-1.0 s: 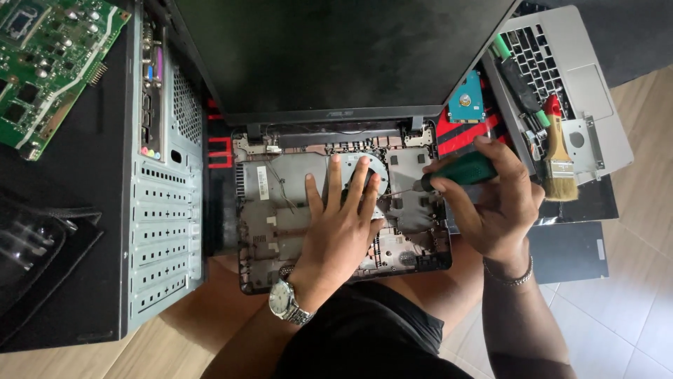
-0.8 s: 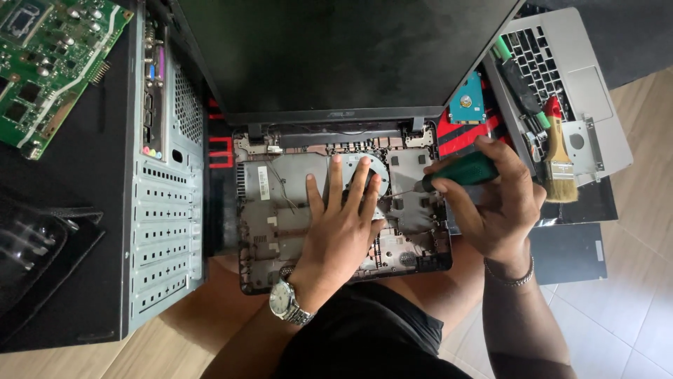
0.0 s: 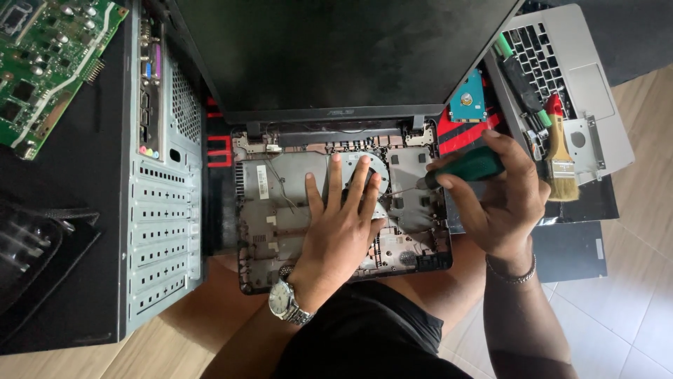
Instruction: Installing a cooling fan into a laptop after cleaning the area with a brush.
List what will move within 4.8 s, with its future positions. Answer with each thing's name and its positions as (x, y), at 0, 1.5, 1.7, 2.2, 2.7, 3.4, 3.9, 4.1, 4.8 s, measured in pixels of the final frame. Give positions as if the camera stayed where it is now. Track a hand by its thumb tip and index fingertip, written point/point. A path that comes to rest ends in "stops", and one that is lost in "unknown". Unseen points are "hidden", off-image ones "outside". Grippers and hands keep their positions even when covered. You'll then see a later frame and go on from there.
green-handled screwdriver: (454, 172) (426, 168) (432, 167) (428, 172) (417, 180) (427, 176) (421, 174) (422, 174) (440, 175)
right hand: (441, 178)/(493, 141) (442, 175)/(442, 127) (426, 179)/(440, 136) (420, 190)/(441, 149) (436, 201)/(435, 174) (421, 183)/(448, 141) (438, 178)/(450, 135) (445, 181)/(439, 134) (421, 160)/(455, 143)

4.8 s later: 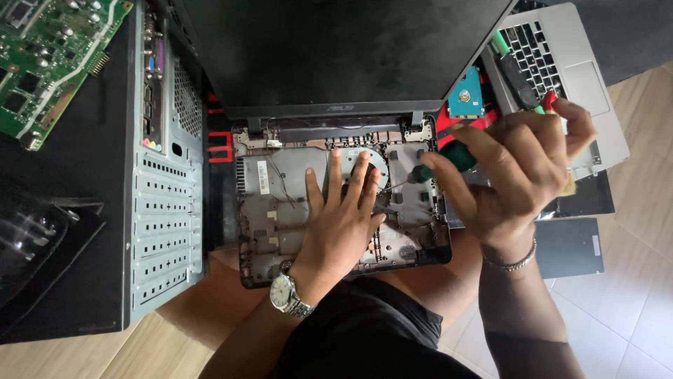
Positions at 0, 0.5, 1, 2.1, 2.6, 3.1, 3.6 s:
green-handled screwdriver: (439, 164) (423, 169) (466, 181) (457, 180) (454, 173) stops
left hand: (385, 215)/(376, 168) (378, 227)/(374, 177) (376, 243)/(369, 192) (348, 246)/(334, 201) (349, 241)/(333, 200) stops
right hand: (420, 151)/(453, 134) (422, 177)/(433, 143) (471, 183)/(513, 157) (452, 191)/(469, 203) (505, 227)/(510, 230) unknown

